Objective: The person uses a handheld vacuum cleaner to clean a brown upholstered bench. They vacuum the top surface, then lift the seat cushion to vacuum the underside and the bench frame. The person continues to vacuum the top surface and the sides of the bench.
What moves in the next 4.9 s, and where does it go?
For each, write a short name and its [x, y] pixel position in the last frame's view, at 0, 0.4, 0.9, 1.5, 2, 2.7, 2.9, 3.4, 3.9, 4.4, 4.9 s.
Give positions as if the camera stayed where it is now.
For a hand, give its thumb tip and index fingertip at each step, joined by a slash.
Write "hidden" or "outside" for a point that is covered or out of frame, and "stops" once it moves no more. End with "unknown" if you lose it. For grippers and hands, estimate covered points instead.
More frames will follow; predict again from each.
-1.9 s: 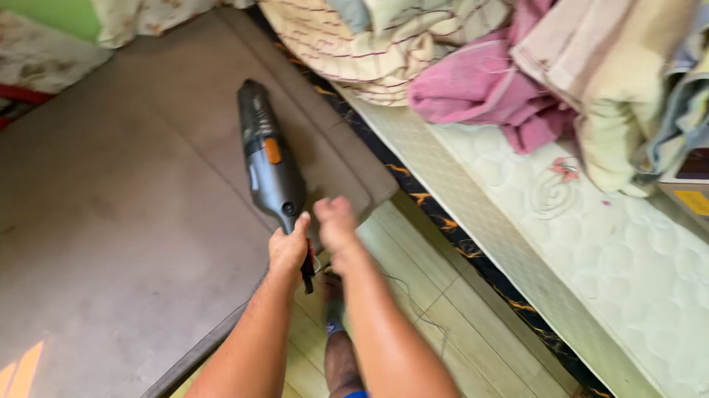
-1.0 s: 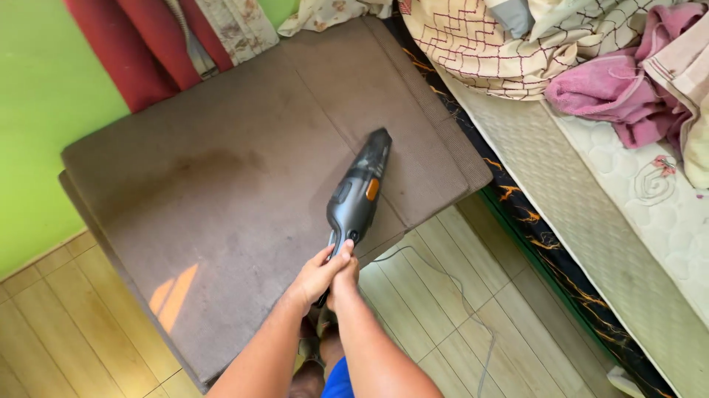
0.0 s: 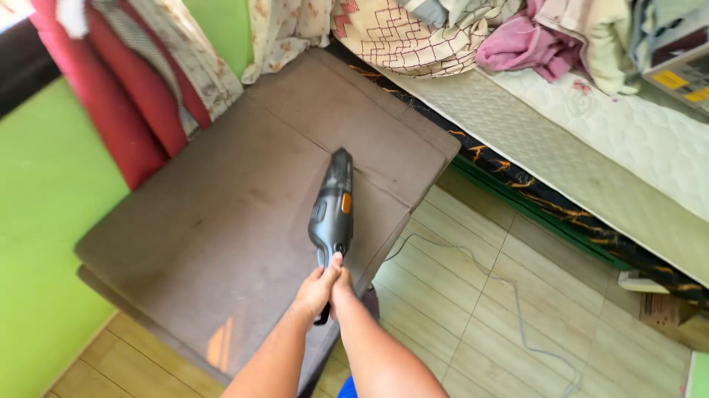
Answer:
gray and orange handheld vacuum: [333, 210] [260, 291] [226, 292] [235, 225] [227, 254] [194, 347] [231, 314] [281, 278] [256, 313] [209, 393] [277, 300]
left hand: [337, 265]/[325, 266] [226, 351]/[247, 364] [186, 294]/[187, 289] outside/[106, 14] [72, 93]/[87, 104] [159, 380]/[156, 381] [201, 392]/[193, 392] [262, 356]/[257, 370] [225, 394]/outside outside [257, 372]/[255, 381]
right hand: [337, 256]/[321, 273] [257, 332]/[252, 344] [190, 333]/[202, 306] unknown

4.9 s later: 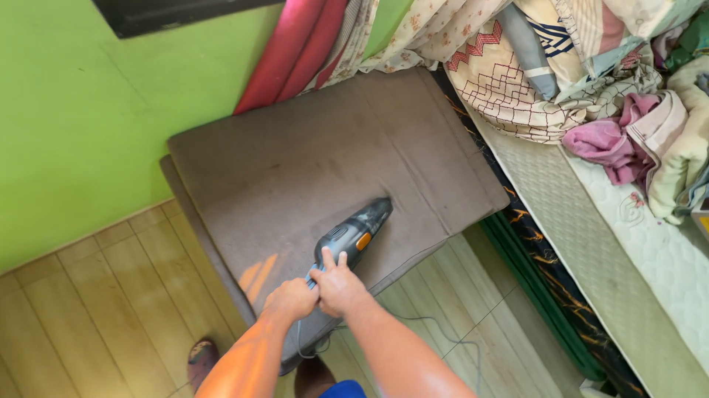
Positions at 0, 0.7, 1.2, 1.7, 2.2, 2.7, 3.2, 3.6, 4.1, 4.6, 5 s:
gray and orange handheld vacuum: [348, 238] [326, 272] [233, 344] [327, 287] [414, 239] [354, 251] [170, 316] [161, 306] [255, 202] [318, 154] [243, 186]
left hand: [318, 288]/[306, 297] [283, 334]/[276, 345] outside [281, 344]/[270, 350] [390, 281]/[370, 288] [315, 296]/[300, 300] outside [87, 390]/[78, 397] [204, 253]/[196, 263] [289, 190]/[273, 204] [191, 242]/[184, 247]
right hand: [322, 299]/[314, 277] [282, 352]/[281, 323] outside/[162, 397] [282, 361]/[282, 327] [388, 296]/[379, 270] [309, 312]/[304, 283] outside/[80, 380] outside/[82, 372] [214, 269]/[202, 242] [293, 207]/[283, 187] [196, 249]/[187, 226]

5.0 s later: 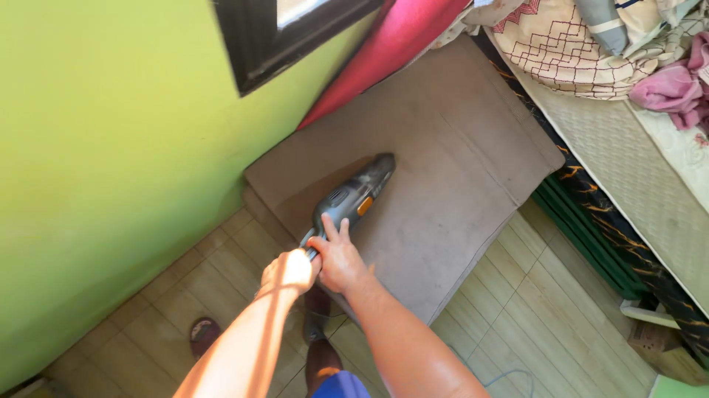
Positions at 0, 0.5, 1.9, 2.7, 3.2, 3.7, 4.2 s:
gray and orange handheld vacuum: [350, 201] [252, 250] [355, 107] [260, 162] [314, 105] [294, 158] [282, 268]
left hand: [320, 260]/[308, 262] [201, 316]/[188, 326] [322, 155]/[309, 169] [210, 228]/[203, 242] [287, 152]/[274, 170] [253, 232]/[246, 238] [222, 329]/[209, 345]
right hand: [322, 263]/[309, 244] [200, 331]/[190, 299] [324, 165]/[312, 144] [216, 241]/[202, 218] [286, 164]/[275, 143] [255, 241]/[243, 210] [215, 354]/[213, 317]

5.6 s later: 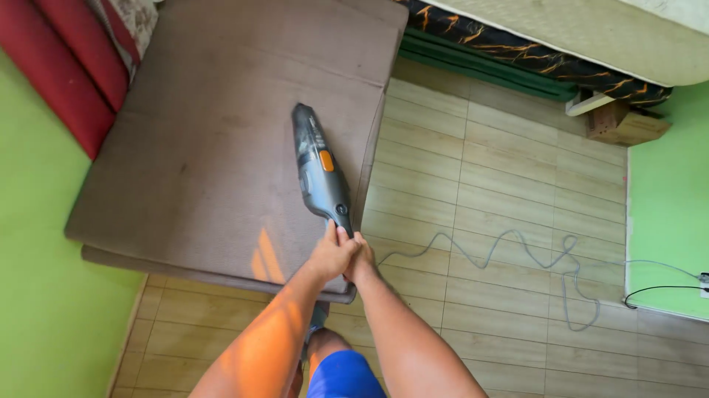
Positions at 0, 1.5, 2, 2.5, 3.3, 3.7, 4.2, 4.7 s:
gray and orange handheld vacuum: [318, 169] [340, 155] [480, 83] outside outside outside outside outside
brown ribbed seat cushion: [238, 149] [231, 168] [213, 127] [99, 73] hidden hidden hidden hidden
left hand: [357, 243]/[326, 222] [292, 247]/[295, 248] [248, 145]/[257, 114] outside outside outside outside outside
right hand: [337, 232]/[344, 246] [369, 228]/[378, 225] [451, 208]/[456, 211] [417, 124]/[424, 130] [246, 141]/[256, 130] [259, 129]/[274, 109] outside [205, 23]/outside

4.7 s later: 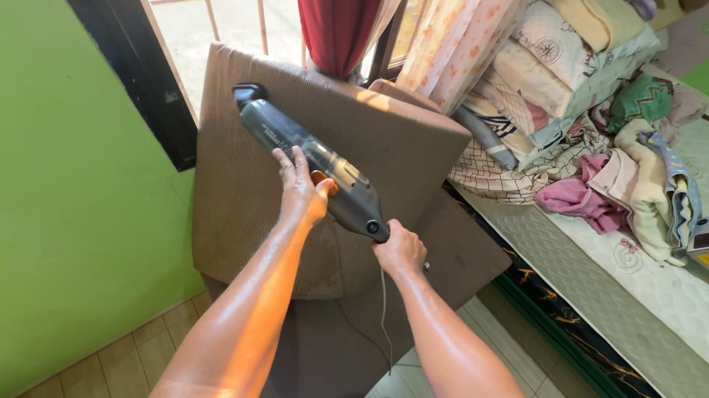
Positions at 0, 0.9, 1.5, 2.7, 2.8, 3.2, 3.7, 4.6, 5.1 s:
gray and orange handheld vacuum: [319, 175] [349, 178] [385, 220] [326, 226] [342, 203] [353, 189] [323, 226] [302, 232] [248, 272]
left hand: [331, 181]/[295, 147] [365, 185]/[333, 151] [405, 233]/[373, 205] [347, 229]/[303, 209] [365, 219]/[315, 190] [378, 210]/[329, 169] [351, 236]/[297, 216] [329, 240]/[277, 222] [277, 271]/[223, 271]
right hand: [375, 242]/[386, 232] [397, 256]/[406, 244] [444, 291]/[450, 284] [384, 289]/[391, 282] [383, 279]/[392, 273] [380, 276]/[388, 269] [374, 296]/[379, 289] [354, 306]/[360, 296] [316, 327]/[319, 318]

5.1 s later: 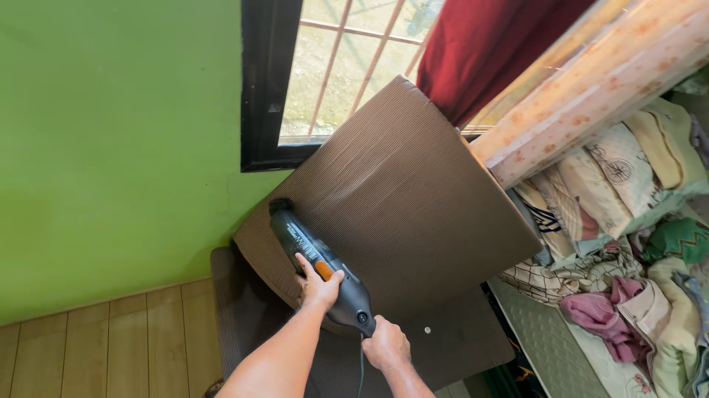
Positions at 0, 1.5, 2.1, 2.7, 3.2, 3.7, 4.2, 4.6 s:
gray and orange handheld vacuum: [318, 263] [394, 265] [448, 233] [412, 283] [473, 245] [413, 268] [407, 266] [411, 253]
brown ribbed seat cushion: [388, 216] [388, 216] [388, 216] [388, 216] [388, 216] [388, 216] [390, 197] [375, 217]
left hand: [342, 271]/[293, 253] [416, 267]/[361, 255] [475, 254]/[436, 209] [435, 297]/[391, 267] [495, 267]/[470, 225] [506, 157]/[538, 132] [490, 150]/[494, 119] [483, 159]/[479, 135]
right hand: [370, 340]/[373, 332] [456, 330]/[466, 328] [464, 328]/[472, 323] [452, 366]/[457, 361] [460, 339]/[461, 339] [360, 344]/[361, 347] [356, 325]/[354, 332] [350, 302]/[343, 314]

